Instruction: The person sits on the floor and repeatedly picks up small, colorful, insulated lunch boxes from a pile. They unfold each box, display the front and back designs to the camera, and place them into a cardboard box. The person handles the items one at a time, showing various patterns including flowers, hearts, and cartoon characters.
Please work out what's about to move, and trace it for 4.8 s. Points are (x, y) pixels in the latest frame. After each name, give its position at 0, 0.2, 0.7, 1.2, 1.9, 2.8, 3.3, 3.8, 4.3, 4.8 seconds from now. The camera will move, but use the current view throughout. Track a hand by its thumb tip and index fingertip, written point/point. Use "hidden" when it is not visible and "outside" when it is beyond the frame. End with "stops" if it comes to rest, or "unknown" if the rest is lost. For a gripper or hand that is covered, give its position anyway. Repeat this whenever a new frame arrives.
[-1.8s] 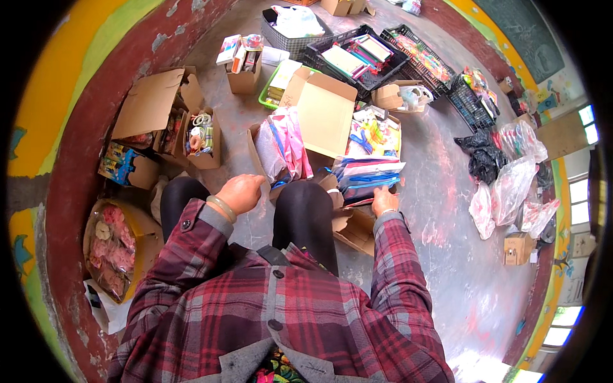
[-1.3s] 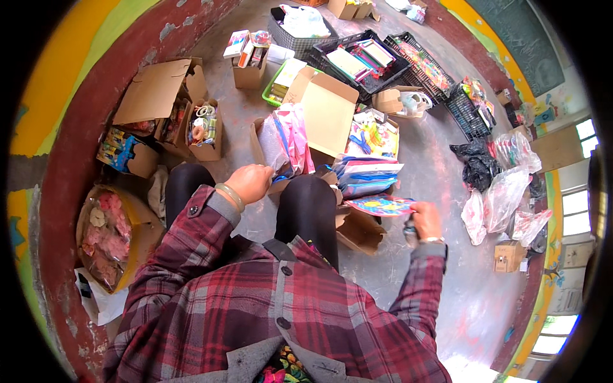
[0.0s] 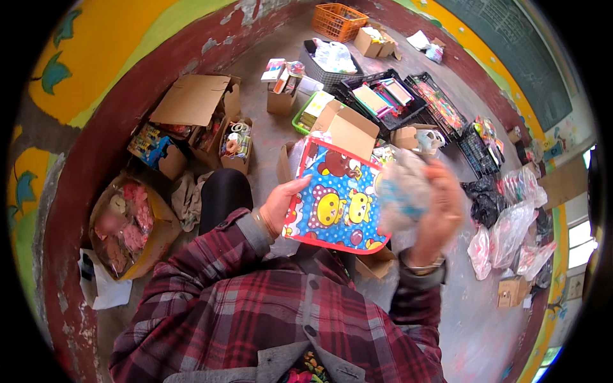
blue cartoon bear lunch bag with red trim: (339, 199) (353, 216) (327, 217) (329, 205) (336, 166) (341, 162) (346, 147) (310, 163) (298, 169) (298, 169)
beige cloth with blue stripes: (404, 193) (314, 186) (357, 208) (416, 273) (407, 253) (404, 221) (391, 195) (344, 185) (314, 192) (311, 191)
left hand: (310, 178)/(332, 183) (305, 197)/(322, 191) (290, 193)/(310, 198) (288, 182)/(305, 185) (266, 141)/(285, 146) (293, 155)/(304, 131) (298, 194)/(304, 189) (297, 201)/(296, 196) stops
right hand: (437, 181)/(433, 165) (295, 216)/(301, 190) (356, 224)/(362, 210) (428, 268)/(425, 266) (417, 224)/(402, 213) (410, 197)/(407, 185) (390, 156)/(384, 159) (331, 159)/(335, 159) (306, 168)/(310, 169) (304, 170)/(309, 170)

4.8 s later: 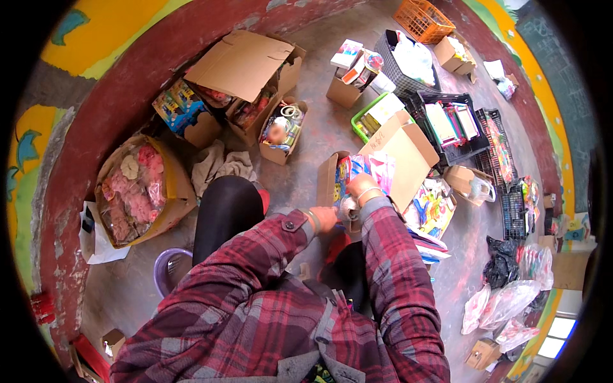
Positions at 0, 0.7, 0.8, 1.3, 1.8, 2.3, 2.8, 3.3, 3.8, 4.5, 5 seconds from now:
blue cartoon bear lunch bag with red trim: (344, 181) (347, 194) (347, 194) (347, 194) (347, 194) (347, 194) hidden hidden hidden hidden hidden
flower-print lunch bag with blue trim: hidden hidden hidden (403, 254) (403, 264) (468, 275) (408, 300) (371, 276) (377, 273) (380, 266) (411, 275)
pink heart lunch bag with light blue trim: hidden (416, 281) (408, 277) (414, 288) (422, 303) (432, 325) (432, 325) (432, 325) (432, 325) (432, 325) hidden
beige cloth with blue stripes: (350, 210) (425, 302) (414, 292) (411, 287) (409, 283) (454, 322) (461, 317) (470, 310) (345, 246) (387, 320) (387, 353)
left hand: (333, 221)/(334, 213) (322, 218)/(330, 215) (324, 223)/(332, 219) (307, 235)/(315, 228) (310, 237)/(318, 231) (330, 235)/(337, 227) (367, 217)/(391, 233) (346, 246)/(359, 244) (332, 226)/(353, 237) (336, 227)/(349, 232) (401, 264)/(413, 258)
right hand: (350, 185)/(355, 185) (440, 286)/(437, 277) (428, 277)/(425, 268) (418, 258)/(418, 255) (419, 272)/(418, 267) (478, 308)/(478, 303) (454, 321)/(458, 314) (495, 306)/(496, 295) (327, 267)/(334, 248) (397, 313)/(396, 312) (388, 331)/(420, 310)

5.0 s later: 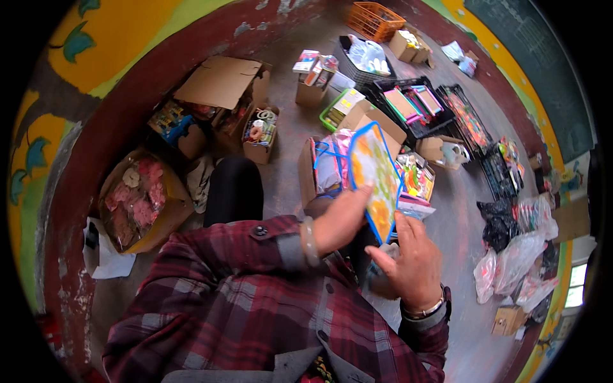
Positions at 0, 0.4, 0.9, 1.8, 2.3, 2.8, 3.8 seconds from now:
flower-print lunch bag with blue trim: (375, 180) (366, 124) (383, 145) (352, 147) (332, 154) (325, 157) (334, 161)
beige cloth with blue stripes: (385, 271) (401, 246) (415, 223) (387, 208) (360, 188) (333, 195) (409, 268)
left hand: (369, 184)/(382, 184) (393, 183)/(399, 167) (326, 184)/(325, 181) (321, 175)/(310, 169) (317, 177)/(315, 177) (323, 180)/(320, 182) (311, 176)/(311, 173)
right hand: (377, 246)/(400, 217) (393, 204)/(395, 194) (428, 189)/(422, 187) (392, 176)/(393, 179) (355, 161)/(357, 162) (332, 169)/(334, 170) (417, 252)/(420, 237)

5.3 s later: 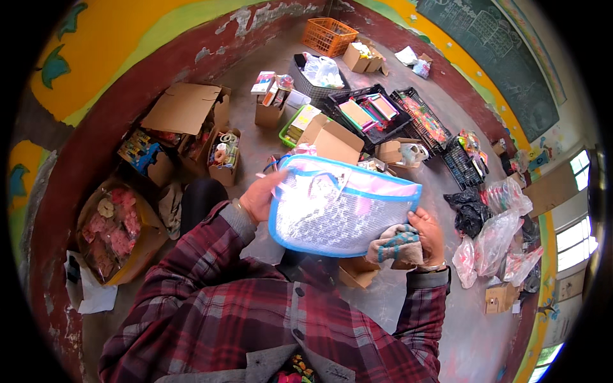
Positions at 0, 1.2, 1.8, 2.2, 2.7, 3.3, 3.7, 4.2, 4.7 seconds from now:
pink heart lunch bag with light blue trim: (343, 208) (316, 229) (322, 230) (314, 230) (316, 232) (329, 228) (341, 176) (307, 169) (309, 170)
beige cloth with blue stripes: (397, 246) (423, 224) (303, 220) (341, 245) (377, 281) (389, 263) (390, 202) (354, 182) (361, 182)
left hand: (285, 168)/(308, 172) (291, 220)/(300, 214) (271, 222)/(285, 203) (271, 224)/(285, 208) (268, 221)/(282, 208) (274, 213)/(287, 201) (286, 204)/(289, 193) (276, 206)/(276, 206) (272, 207)/(272, 207)
right hand: (412, 211)/(403, 207) (449, 211)/(441, 207) (296, 219)/(299, 203) (348, 239)/(354, 228) (381, 262)/(375, 254) (384, 240)/(374, 238) (377, 177)/(370, 179) (338, 162)/(338, 164) (347, 162)/(346, 165)

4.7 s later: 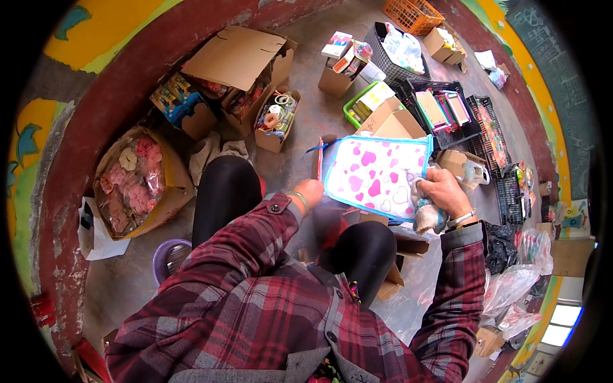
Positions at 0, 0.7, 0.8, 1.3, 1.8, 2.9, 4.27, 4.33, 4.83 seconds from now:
pink heart lunch bag with light blue trim: (376, 176) (343, 167) (338, 168) (336, 167) (344, 171) (354, 165) (354, 170) stops
beige cloth with blue stripes: (428, 213) (367, 195) (357, 194) (356, 195) (367, 199) (361, 196) (413, 268) (411, 264) (404, 258)
left hand: (318, 193)/(318, 192) (320, 193)/(320, 193) (321, 193)/(320, 193) (322, 192)/(322, 194) (321, 195)/(318, 195) (342, 200)/(349, 186) (327, 186)/(330, 180) stops
right hand: (422, 184)/(419, 185) (359, 168)/(364, 169) (351, 167)/(358, 166) (342, 169)/(349, 169) (360, 171)/(364, 170) (364, 172)/(366, 171) (423, 247)/(429, 236) (419, 244)/(425, 231) (417, 236)/(419, 224)

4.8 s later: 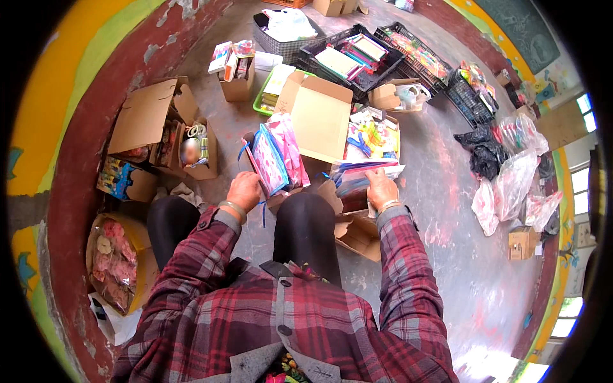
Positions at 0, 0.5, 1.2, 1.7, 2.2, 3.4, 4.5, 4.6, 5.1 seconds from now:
pink heart lunch bag in clear plastic wrap: (369, 176) (370, 188) (375, 199) (400, 198) (302, 210) (299, 226) (315, 223) (316, 224) (322, 234)
beige cloth with blue stripes: (372, 211) (370, 213) (399, 225) (426, 237) hidden (358, 212) (318, 205) (327, 205) (370, 218)
left hand: (256, 185)/(259, 179) (259, 186)/(261, 181) (265, 189)/(266, 187) (275, 180)/(275, 176) (247, 186)/(270, 182) (258, 217)/(276, 203) (257, 213)/(268, 203) (259, 215)/(270, 204) (276, 225)/(286, 211)
right hand: (372, 183)/(368, 171) (370, 190)/(371, 187) (373, 205)/(371, 201) (436, 214)/(435, 200) (384, 240)/(375, 231) (433, 185)/(421, 158) (268, 224)/(273, 194) (280, 219)/(290, 190) (339, 219)/(359, 197)

